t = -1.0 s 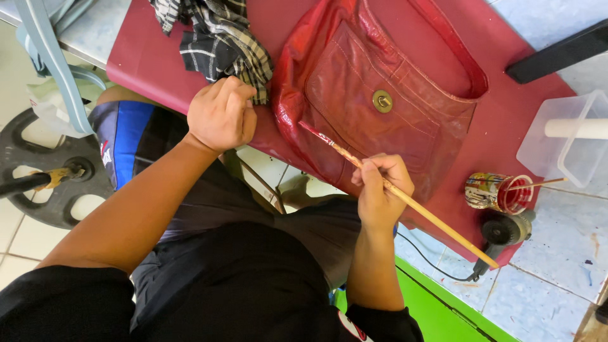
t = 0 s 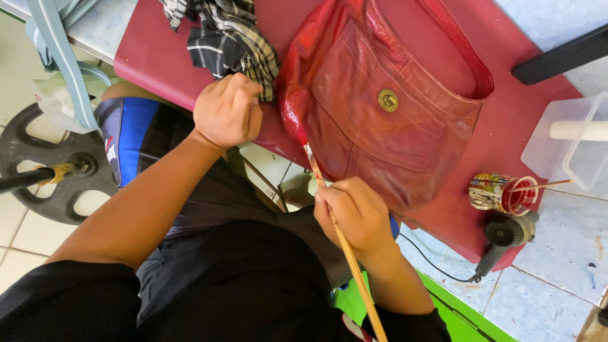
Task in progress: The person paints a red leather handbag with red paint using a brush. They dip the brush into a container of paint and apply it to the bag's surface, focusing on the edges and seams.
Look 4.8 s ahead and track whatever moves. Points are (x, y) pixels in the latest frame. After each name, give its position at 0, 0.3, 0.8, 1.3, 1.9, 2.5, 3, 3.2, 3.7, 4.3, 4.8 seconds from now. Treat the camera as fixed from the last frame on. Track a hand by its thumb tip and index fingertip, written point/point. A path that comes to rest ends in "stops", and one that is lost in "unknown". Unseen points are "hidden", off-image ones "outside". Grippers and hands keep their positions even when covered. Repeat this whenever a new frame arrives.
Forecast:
long wooden paintbrush: (344, 242) (324, 253) (313, 266) (377, 262) (408, 238) (422, 230) (499, 303) outside (543, 254) (504, 255) (497, 245)
left hand: (250, 97)/(260, 88) (247, 96)/(256, 90) (249, 94)/(258, 85) (249, 94)/(258, 88) (251, 94)/(259, 85) (252, 93)/(260, 85) (243, 96)/(245, 85) (248, 96)/(249, 86) stops
right hand: (321, 191)/(322, 192) (308, 191)/(311, 203) (309, 198)/(312, 219) (346, 194)/(345, 202) (357, 177)/(355, 187) (362, 176)/(364, 187) (491, 275)/(488, 270) (587, 320)/(580, 323) (533, 219)/(530, 224) (519, 231)/(512, 231) (516, 226)/(507, 224)

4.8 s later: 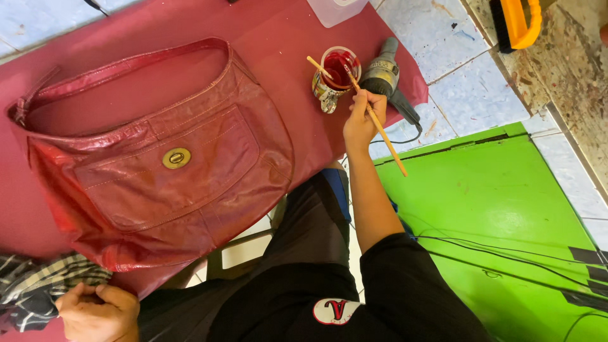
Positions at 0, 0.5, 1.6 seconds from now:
long wooden paintbrush: (374, 118) (363, 126) (451, 122)
right hand: (365, 92)/(361, 97) (354, 99)/(354, 100) (457, 107)/(449, 108)

